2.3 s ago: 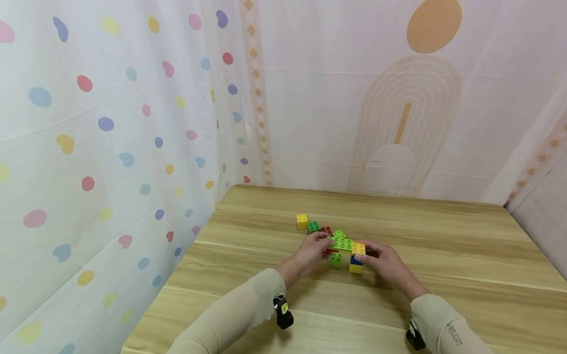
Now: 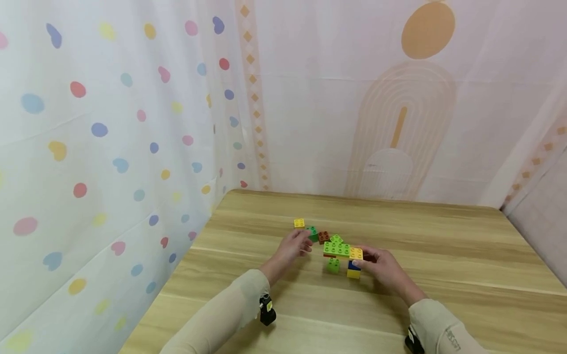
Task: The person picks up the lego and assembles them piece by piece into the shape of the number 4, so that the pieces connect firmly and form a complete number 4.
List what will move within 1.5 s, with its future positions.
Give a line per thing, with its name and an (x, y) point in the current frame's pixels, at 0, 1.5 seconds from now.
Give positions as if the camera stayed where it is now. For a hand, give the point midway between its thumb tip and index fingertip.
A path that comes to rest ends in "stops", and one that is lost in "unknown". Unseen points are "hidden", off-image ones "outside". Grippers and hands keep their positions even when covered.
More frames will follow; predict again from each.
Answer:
left hand: (297, 231) (316, 233)

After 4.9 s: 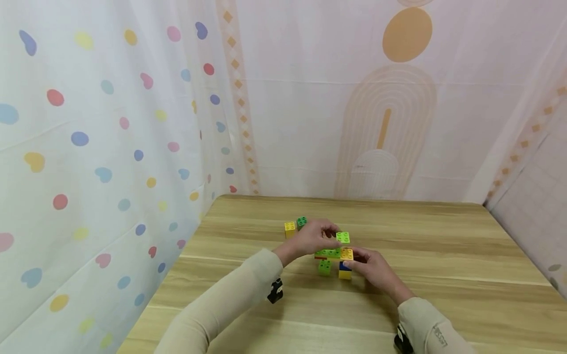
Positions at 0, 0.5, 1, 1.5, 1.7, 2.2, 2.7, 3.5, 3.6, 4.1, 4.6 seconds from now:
small lime green lego plate: (343, 237) (347, 246) (347, 250) stops
left hand: (329, 239) (332, 248) (333, 251) (332, 252) (333, 253) (332, 252) (333, 252) (334, 254) (334, 253) (330, 252) (310, 225)

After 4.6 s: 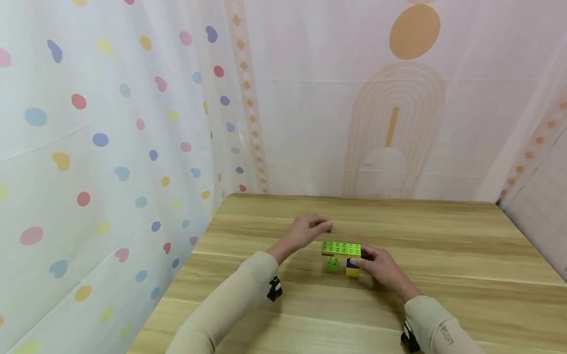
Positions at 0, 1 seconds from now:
left hand: (318, 222) (283, 222)

